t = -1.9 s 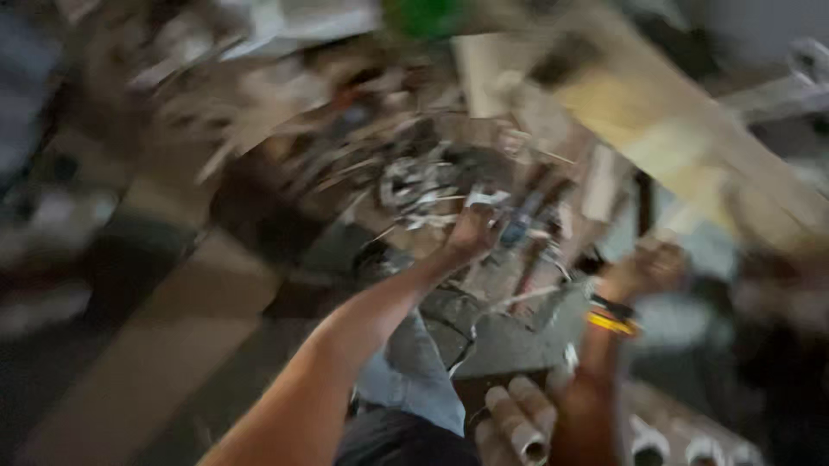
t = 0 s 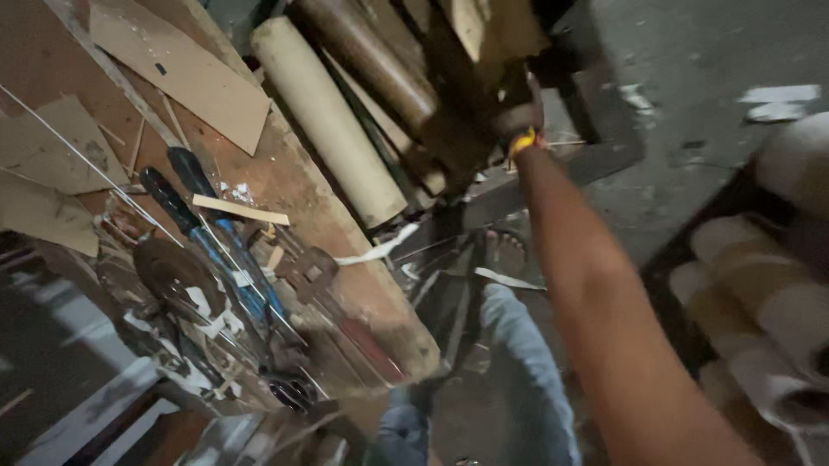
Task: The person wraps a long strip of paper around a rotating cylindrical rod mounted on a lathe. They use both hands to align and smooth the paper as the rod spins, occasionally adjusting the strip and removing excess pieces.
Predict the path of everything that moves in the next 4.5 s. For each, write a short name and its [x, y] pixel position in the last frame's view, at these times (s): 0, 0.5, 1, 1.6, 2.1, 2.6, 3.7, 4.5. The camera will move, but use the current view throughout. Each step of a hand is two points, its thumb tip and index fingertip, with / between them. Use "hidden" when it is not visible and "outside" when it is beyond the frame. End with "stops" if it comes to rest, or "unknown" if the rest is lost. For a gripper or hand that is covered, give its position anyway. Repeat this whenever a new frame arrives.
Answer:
brown paper sheet: [492, 32] outside [490, 198] [110, 364] [98, 361] [155, 301] outside outside
right hand: [468, 79]/[491, 45] [443, 61]/[451, 27] [519, 244]/[530, 208] [148, 420]/[78, 412] [152, 329]/[69, 296] [229, 273]/[218, 248] outside unknown

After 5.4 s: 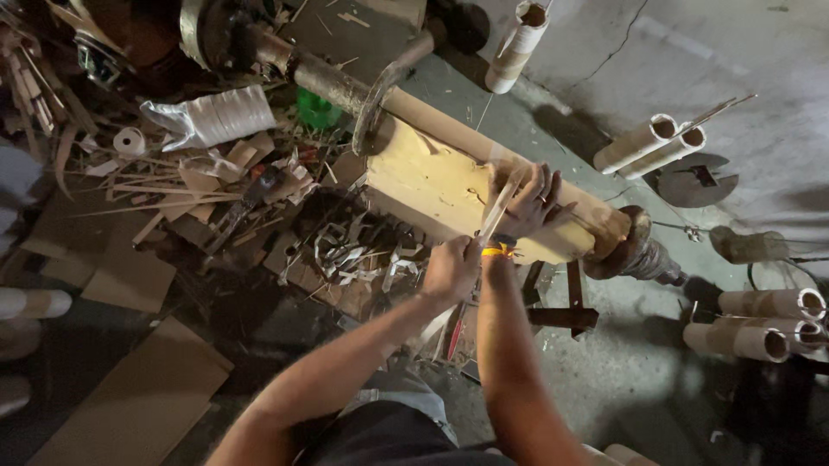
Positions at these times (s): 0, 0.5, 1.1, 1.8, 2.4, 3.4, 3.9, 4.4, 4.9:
right hand: [499, 166]/[540, 164] [517, 161]/[534, 160] [517, 153]/[535, 157] [520, 191]/[540, 161] [519, 199]/[546, 155] [503, 175]/[530, 134] [539, 171]/[542, 168] [544, 171]/[544, 168] [548, 174]/[551, 169]

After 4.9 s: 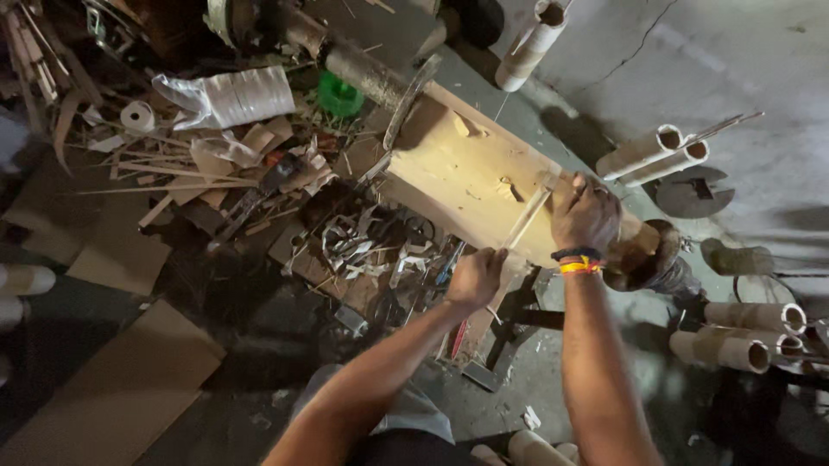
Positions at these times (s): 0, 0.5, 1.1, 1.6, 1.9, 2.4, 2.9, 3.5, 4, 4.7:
brown paper sheet: [497, 185] [500, 183] [516, 189] [513, 190] [513, 190] [507, 192] [507, 194] [504, 194] [505, 202] [520, 203]
long white binding strip: [525, 220] [519, 219] [483, 248] [513, 223] [519, 212] [525, 216] [514, 227] [517, 208] [523, 226] [534, 233]
paper-covered cylindrical rod with metal flanges: [513, 185] [517, 185] [523, 184] [523, 187] [523, 187] [520, 190] [518, 190] [515, 185] [515, 196] [523, 202]
left hand: [502, 250]/[494, 266] [492, 257]/[487, 260] [477, 253]/[473, 260] [483, 255]/[477, 267] [477, 277]/[473, 288] [471, 161]/[479, 119] [471, 165]/[477, 120] [470, 149]/[467, 115] [459, 163]/[458, 119] [457, 185]/[455, 139]
right hand: [577, 182]/[578, 177] [558, 182]/[582, 163] [469, 195]/[513, 134] [533, 226]/[535, 227] [506, 232]/[499, 242] [510, 240]/[494, 251] [496, 257]/[482, 269] [509, 229]/[493, 246] [525, 248]/[511, 264] [531, 243]/[530, 254]

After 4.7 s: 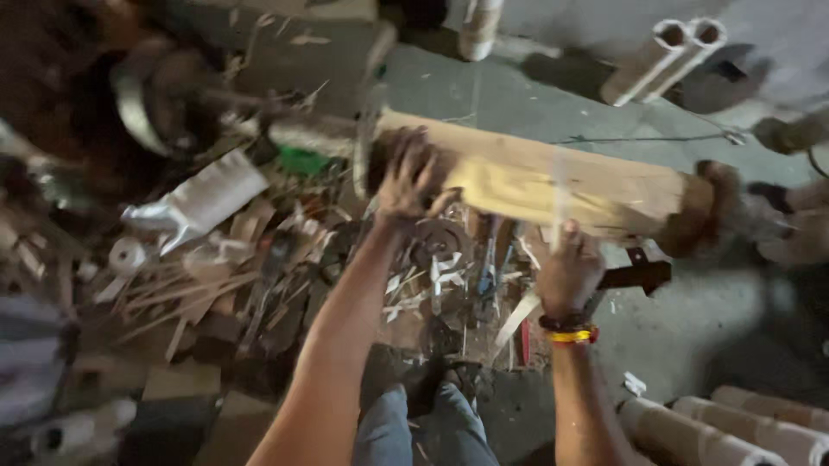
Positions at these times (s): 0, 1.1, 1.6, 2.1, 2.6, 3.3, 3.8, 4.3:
brown paper sheet: [531, 184] [519, 184] [517, 189] [509, 188] [514, 178] [532, 170] [517, 167] [517, 167]
long white binding strip: [558, 214] [558, 202] [557, 213] [549, 210] [556, 194] [565, 191] [562, 184] [573, 232]
paper-covered cylindrical rod with metal flanges: [534, 181] [525, 180] [524, 186] [521, 182] [523, 176] [539, 168] [530, 164] [530, 164]
left hand: [457, 191]/[436, 145] [472, 190]/[437, 118] [466, 216]/[440, 138] [455, 214]/[439, 144] [457, 176]/[438, 121] [461, 163]/[432, 109] [488, 196]/[470, 180] [543, 259]/[551, 248]
right hand: [559, 227]/[563, 236] [567, 213]/[558, 234] [564, 230]/[555, 245] [556, 232]/[544, 237] [566, 214]/[555, 221] [572, 205]/[567, 220] [571, 192]/[554, 212] [594, 179]/[589, 184]

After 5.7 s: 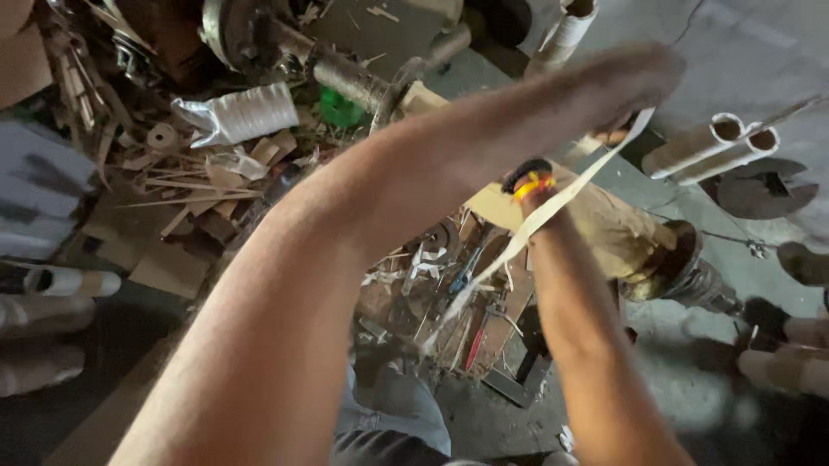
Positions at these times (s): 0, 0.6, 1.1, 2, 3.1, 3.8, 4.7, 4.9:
brown paper sheet: [544, 194] [529, 183] [521, 188] [528, 194] [524, 183] [529, 191] [523, 185] [523, 185]
long white binding strip: [570, 192] [534, 214] [542, 211] [527, 235] [525, 233] [523, 241] [534, 272] [543, 268]
left hand: [663, 85]/[641, 97] [508, 245]/[505, 257] [495, 286]/[489, 293] [472, 135]/[463, 100] [512, 192]/[512, 133] [522, 209]/[506, 175] [551, 254]/[541, 266] [558, 255]/[549, 266]
right hand: [478, 156]/[498, 119] [457, 235]/[470, 202] [533, 225]/[521, 233] [508, 268]/[501, 273] [510, 263]/[505, 266] [506, 280]/[494, 284] [519, 322]/[513, 339] [531, 317]/[523, 336]

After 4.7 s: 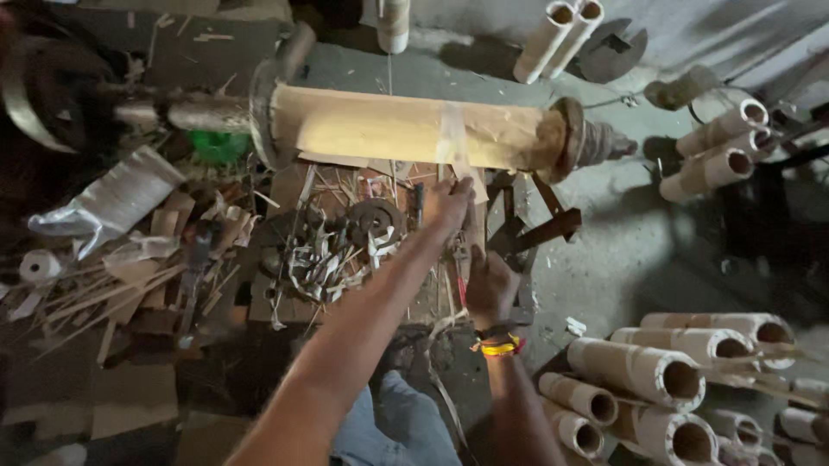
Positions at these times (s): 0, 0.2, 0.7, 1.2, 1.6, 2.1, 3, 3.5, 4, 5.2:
long white binding strip: [466, 201] [472, 194] [487, 201] [509, 222] [515, 239] [517, 247] [473, 272] [451, 277] [416, 285] [333, 327]
left hand: [472, 179]/[470, 194] [478, 177]/[476, 190] [485, 175]/[480, 179] [503, 177]/[489, 186] [516, 185]/[510, 198] [518, 175]/[511, 178] [507, 186]/[499, 194] [502, 177]/[493, 186] [468, 193]/[466, 203] [388, 238]/[381, 229]
right hand: [477, 249]/[480, 266] [484, 239]/[487, 259] [503, 251]/[509, 271] [528, 263]/[528, 281] [532, 298]/[531, 313] [527, 326]/[517, 323] [448, 359]/[445, 368] [403, 387]/[403, 394] [386, 375]/[378, 383] [301, 387]/[312, 382]

